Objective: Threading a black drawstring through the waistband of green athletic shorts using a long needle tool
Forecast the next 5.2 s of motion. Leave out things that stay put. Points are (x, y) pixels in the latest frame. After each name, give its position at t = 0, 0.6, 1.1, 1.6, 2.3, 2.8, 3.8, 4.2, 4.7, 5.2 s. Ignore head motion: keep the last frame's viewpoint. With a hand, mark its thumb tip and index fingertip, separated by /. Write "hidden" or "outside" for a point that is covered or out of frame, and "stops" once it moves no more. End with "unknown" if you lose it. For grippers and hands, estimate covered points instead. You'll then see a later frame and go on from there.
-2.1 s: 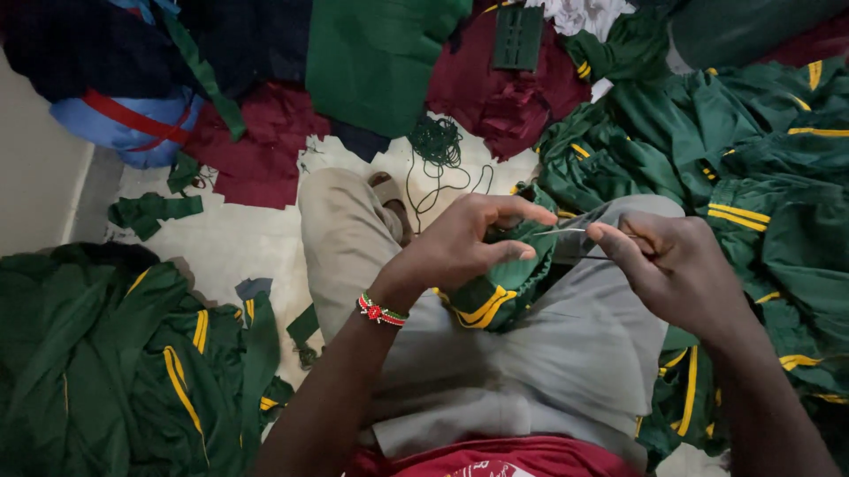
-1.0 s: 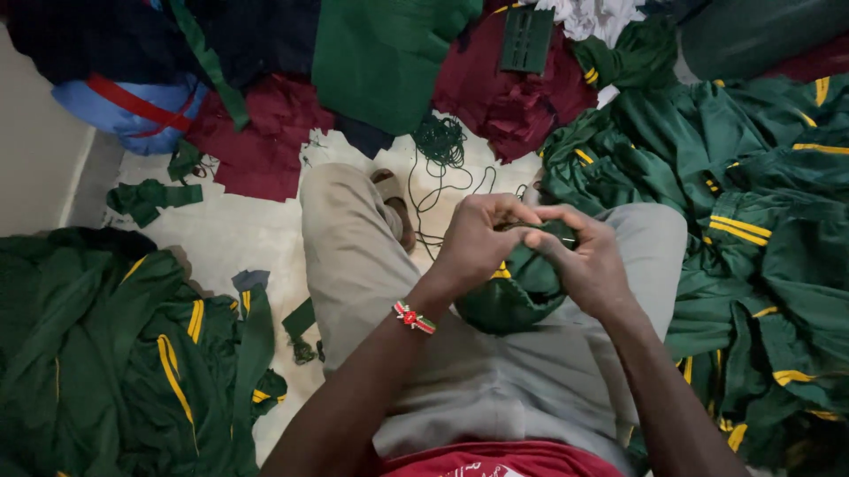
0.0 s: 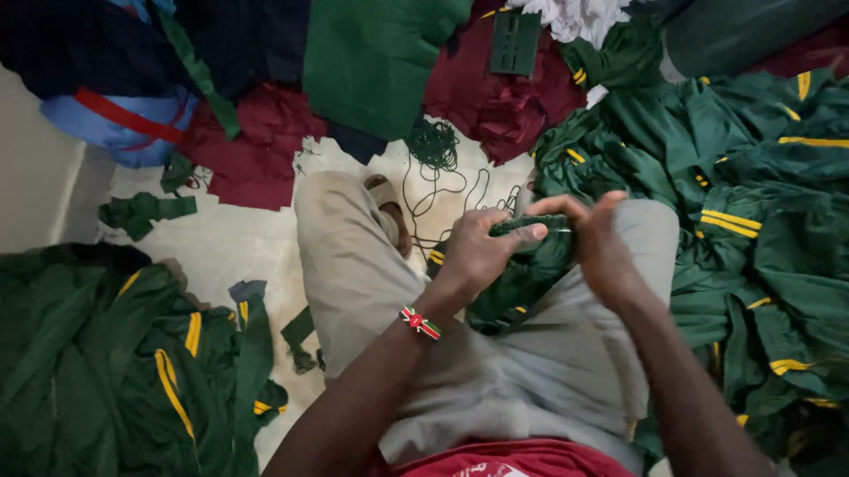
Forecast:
green shorts with yellow stripes: (520, 276) (526, 265) (533, 263) (530, 277) (528, 251) (521, 272) (535, 275) (526, 289) (528, 257) (526, 252)
dark drawstring cord: (438, 179) (432, 168) (435, 173) (440, 178) (439, 167) (433, 171) (437, 179) (443, 183) (434, 170) (442, 160)
left hand: (540, 229)/(512, 244) (557, 210)/(558, 213) (498, 220)/(515, 195) (542, 230)/(537, 229) (516, 188)/(516, 221) (516, 213)/(528, 201) (529, 243)/(528, 241) (531, 233)/(523, 230) (510, 209)/(490, 219) (505, 190)/(487, 225)
right hand: (595, 192)/(532, 221) (553, 219)/(563, 189) (577, 208)/(592, 198) (564, 211)/(566, 227) (584, 219)/(601, 197) (526, 224)/(538, 193) (587, 217)/(591, 228) (539, 209)/(544, 229) (610, 221)/(611, 237) (588, 232)/(610, 143)

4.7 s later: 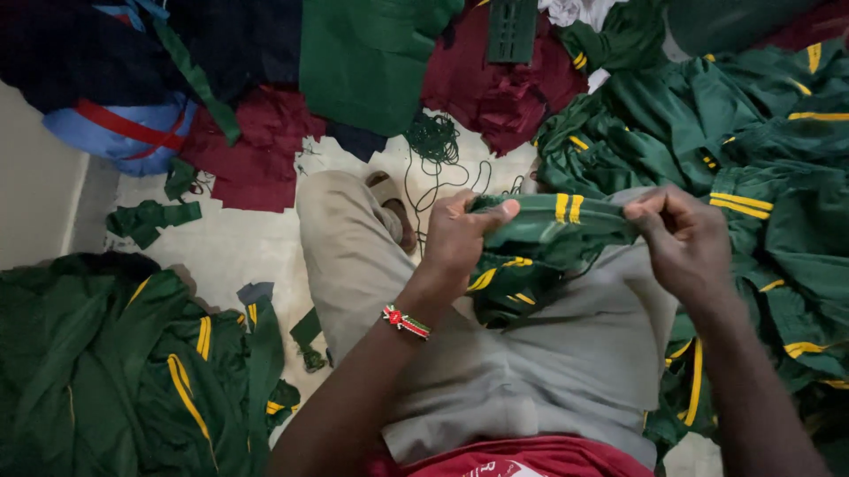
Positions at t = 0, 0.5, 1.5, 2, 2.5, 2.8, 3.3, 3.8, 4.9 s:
green shorts with yellow stripes: (537, 252) (536, 248) (530, 255) (522, 285) (529, 274) (533, 273) (531, 270) (527, 279) (541, 238)
left hand: (517, 204)/(496, 215) (511, 185)/(494, 222) (460, 223)/(495, 201) (521, 222)/(528, 220) (514, 231)/(518, 224) (523, 231)/(522, 229) (515, 232)/(532, 207) (528, 246)/(532, 240) (525, 195)/(528, 226)
right hand: (620, 211)/(622, 227) (598, 223)/(617, 130) (570, 208)/(566, 194) (519, 228)/(521, 197) (559, 212)/(561, 208) (561, 214)/(566, 206) (545, 200)/(559, 193) (543, 213)/(558, 219) (609, 192)/(607, 191)

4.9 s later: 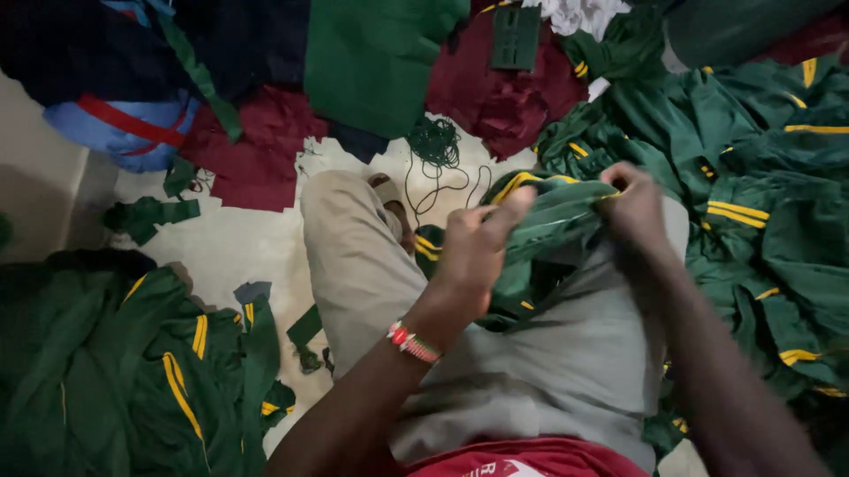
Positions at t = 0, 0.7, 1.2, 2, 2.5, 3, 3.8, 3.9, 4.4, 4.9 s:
green shorts with yellow stripes: (541, 238) (540, 255) (542, 259) (535, 255) (541, 271) (545, 244) (555, 253) (548, 238) (529, 242) (538, 267)
dark drawstring cord: (438, 167) (434, 151) (438, 163) (443, 167) (459, 188) (445, 165) (422, 169) (423, 144) (436, 149) (442, 170)
left hand: (527, 193)/(530, 225) (548, 184)/(545, 189) (524, 207)/(530, 187) (495, 236)/(522, 223) (547, 234)/(549, 218) (537, 216)/(498, 238) (561, 169)/(548, 198) (559, 167)/(552, 179) (484, 203)/(495, 191) (530, 219)/(540, 203)
right hand: (608, 195)/(606, 195) (565, 188)/(566, 201) (550, 203)/(561, 187) (588, 199)/(593, 194) (538, 204)/(546, 203) (607, 189)/(616, 209) (575, 230)/(575, 128) (566, 176)/(590, 159) (583, 180)/(592, 185) (529, 217)/(538, 195)

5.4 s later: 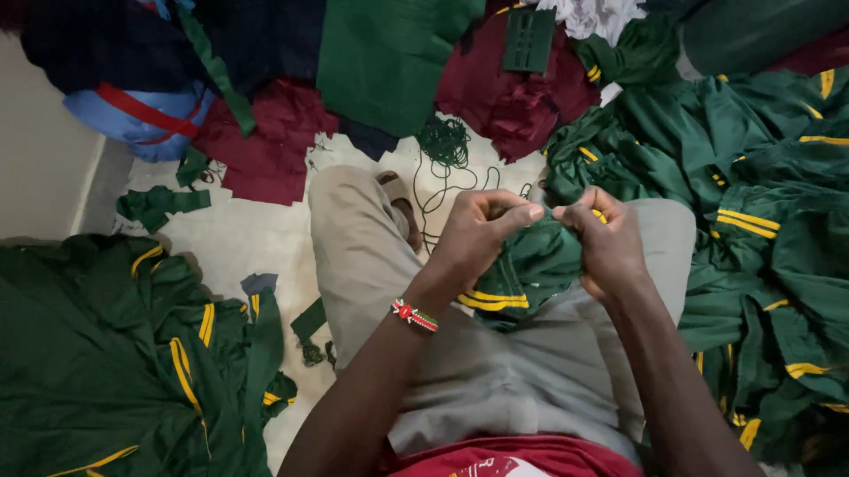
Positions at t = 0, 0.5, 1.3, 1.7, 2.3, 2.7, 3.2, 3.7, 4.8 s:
green shorts with yellow stripes: (528, 268) (484, 251) (543, 238) (538, 239) (461, 206) (547, 222) (564, 246) (574, 223) (495, 188)
long metal needle: hidden (533, 174) (626, 187) (685, 181) hidden hidden hidden hidden hidden
dark drawstring cord: (448, 166) (449, 172) (463, 167) (459, 155) (447, 131) (444, 150) (447, 149) (447, 148) (432, 197)
left hand: (538, 210)/(539, 212) (557, 182)/(525, 155) (540, 209)/(545, 211) (514, 195)/(497, 225) (535, 210)/(537, 210) (508, 195)/(535, 153) (531, 192)/(531, 191) (503, 196)/(505, 193) (441, 82)/(454, 77)
right hand: (556, 207)/(569, 217) (566, 187)/(552, 204) (634, 170)/(595, 179) (698, 162)/(688, 179) (591, 171)/(576, 193) (584, 210)/(615, 197) (644, 209)/(678, 199) (649, 194)/(681, 193) (570, 238)/(581, 226)

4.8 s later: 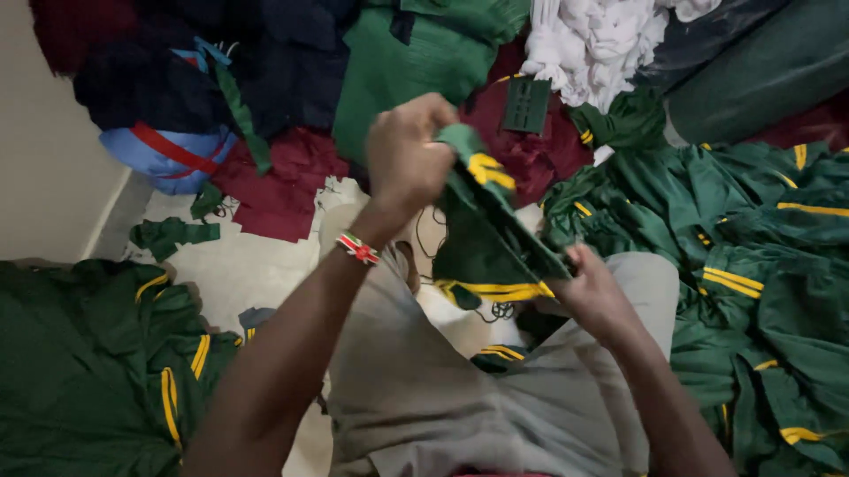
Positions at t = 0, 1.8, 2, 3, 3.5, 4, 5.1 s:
green shorts with yellow stripes: (488, 232) (570, 278) (576, 285) (558, 280) (558, 280) (558, 280) (453, 155)
dark drawstring cord: (431, 238) (436, 176) (436, 176) (446, 328) (436, 268) (474, 290) (503, 284)
large metal scissors: hidden (390, 314) (390, 314) (462, 296) outside hidden hidden
left hand: (441, 138)/(452, 134) (549, 188)/(548, 203) (536, 219)/(527, 241) (436, 283)/(441, 302) (471, 261)/(475, 279) (532, 280)/(533, 292) (416, 123)/(391, 112)

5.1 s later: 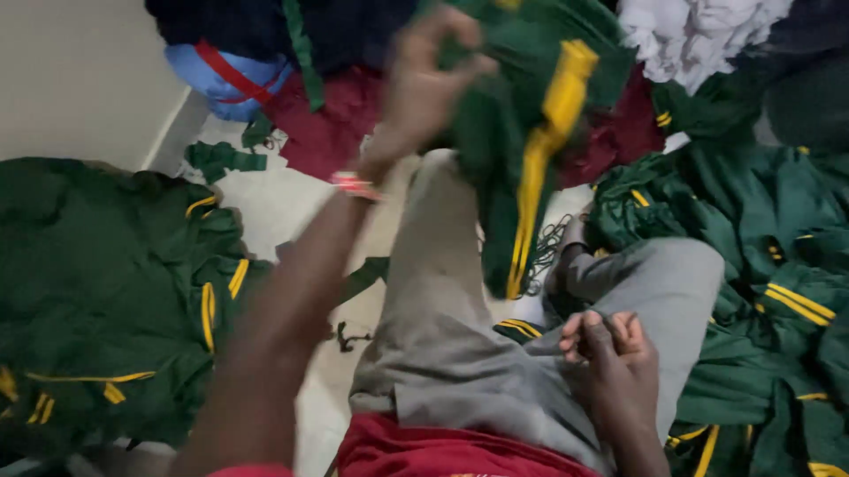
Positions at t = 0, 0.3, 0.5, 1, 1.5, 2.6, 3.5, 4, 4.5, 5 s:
green shorts with yellow stripes: (531, 106) (378, 41) (288, 34) (305, 162) stops
long metal needle: hidden hidden hidden hidden (572, 270) (561, 244) (559, 248) (552, 264) (544, 240) (630, 234)
dark drawstring cord: (544, 258) (513, 227) (514, 224) (509, 217) (522, 236) (528, 234) (529, 237) (527, 239) (520, 233) (536, 237)
left hand: (497, 62)/(471, 46) (383, 30)/outside (381, 45)/outside (601, 250)/(604, 254) (546, 236)/(547, 232) (557, 227)/(561, 232) (550, 240)/(558, 234) (553, 244)/(560, 239) (547, 245)/(549, 223) (550, 250)/(557, 240)
right hand: (589, 314)/(608, 337) (594, 289)/(612, 311) (594, 284)/(614, 306) (613, 227)/(622, 252) (606, 222)/(610, 228) (570, 225)/(577, 214) (561, 230)/(561, 226) (557, 237)/(562, 231) (553, 229)/(548, 229) (645, 211)/(645, 211)

